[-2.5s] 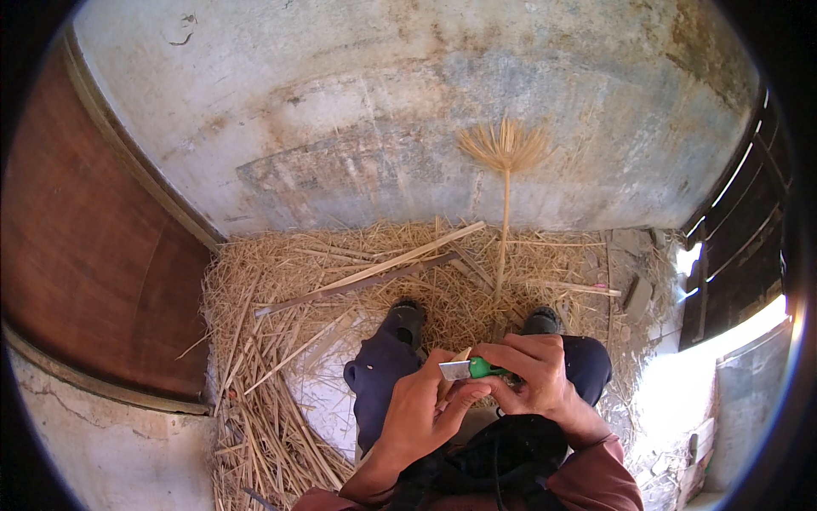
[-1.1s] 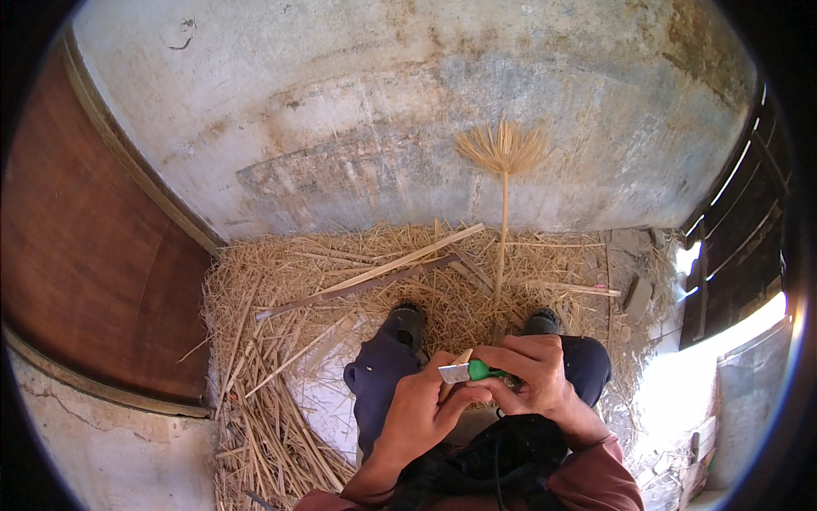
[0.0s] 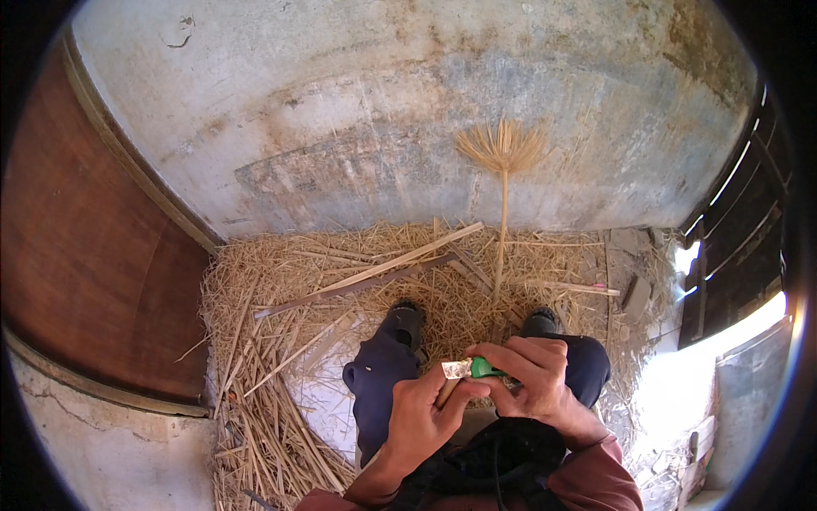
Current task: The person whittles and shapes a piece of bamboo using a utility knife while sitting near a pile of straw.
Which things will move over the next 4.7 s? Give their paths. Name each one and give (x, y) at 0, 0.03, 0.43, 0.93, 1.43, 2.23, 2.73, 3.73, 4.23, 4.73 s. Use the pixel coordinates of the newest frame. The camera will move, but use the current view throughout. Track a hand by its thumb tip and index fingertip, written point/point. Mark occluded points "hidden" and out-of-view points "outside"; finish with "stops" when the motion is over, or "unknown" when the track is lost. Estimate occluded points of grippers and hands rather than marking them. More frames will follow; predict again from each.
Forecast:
green utility knife: (484, 368) (484, 367) (499, 347) (485, 339) (522, 332) (475, 373) (474, 372) (477, 375) (480, 362) (475, 370)
short pointed bamboo piece: (448, 386) (448, 386) (442, 377) (463, 357) (440, 337) (444, 387) (442, 387) (446, 388) stops
left hand: (481, 381)/(466, 379) (480, 381)/(466, 381) (469, 375)/(454, 383) (467, 364)/(474, 366) (446, 344)/(447, 361) (485, 391)/(464, 382) (480, 387)/(457, 386) (482, 388)/(465, 391) (479, 378)/(456, 387) (478, 381)/(456, 395)
right hand: (473, 379)/(476, 347) (473, 378)/(476, 346) (481, 363)/(485, 332) (482, 350)/(485, 323) (508, 346)/(519, 319) (466, 387)/(471, 356) (468, 385)/(470, 354) (468, 387)/(473, 356) (473, 375)/(472, 348) (470, 384)/(470, 353)

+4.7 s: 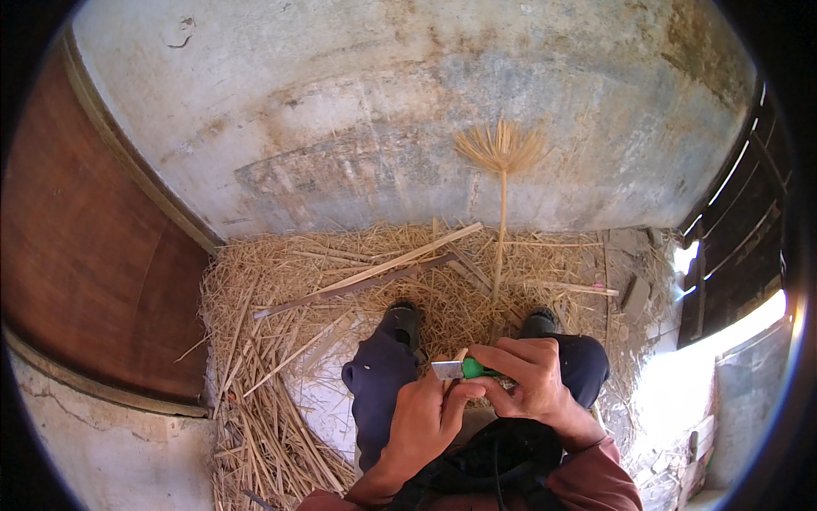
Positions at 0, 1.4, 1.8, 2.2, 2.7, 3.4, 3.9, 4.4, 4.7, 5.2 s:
green utility knife: (475, 368) (511, 321) (506, 337) (528, 322) (480, 376) (478, 370) (478, 366) (507, 332) (486, 334) (534, 318)
short pointed bamboo piece: (449, 382) (450, 378) (455, 372) (458, 376) (445, 390) (447, 387) (447, 384) (451, 368) (460, 357) (437, 332)
left hand: (478, 379)/(456, 394) (474, 378)/(459, 388) (463, 381)/(457, 382) (467, 381)/(465, 387) (494, 408)/(454, 394) (483, 387)/(459, 385) (477, 378)/(457, 385) (465, 372)/(457, 375) (468, 361)/(461, 363) (449, 340)/(435, 341)
right hand: (470, 382)/(470, 351) (494, 332)/(495, 310) (485, 355)/(471, 342) (494, 338)/(490, 323) (471, 391)/(472, 363) (467, 384)/(473, 354) (474, 380)/(476, 352) (489, 342)/(499, 317) (484, 344)/(488, 321) (521, 328)/(531, 304)

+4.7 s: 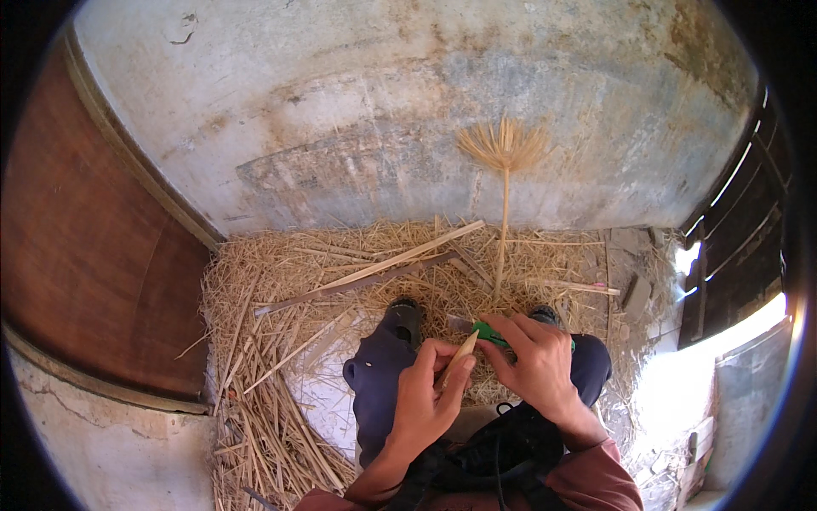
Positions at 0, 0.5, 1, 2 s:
green utility knife: (488, 332) (535, 316) (480, 367) (477, 362)
short pointed bamboo piece: (461, 355) (438, 330) (443, 382) (448, 374)
left hand: (469, 359)/(462, 361) (451, 337)/(436, 338) (482, 390)/(465, 378) (482, 375)/(454, 370)
right hand: (485, 342)/(490, 319) (522, 325)/(533, 302) (469, 385)/(473, 356) (472, 372)/(472, 347)

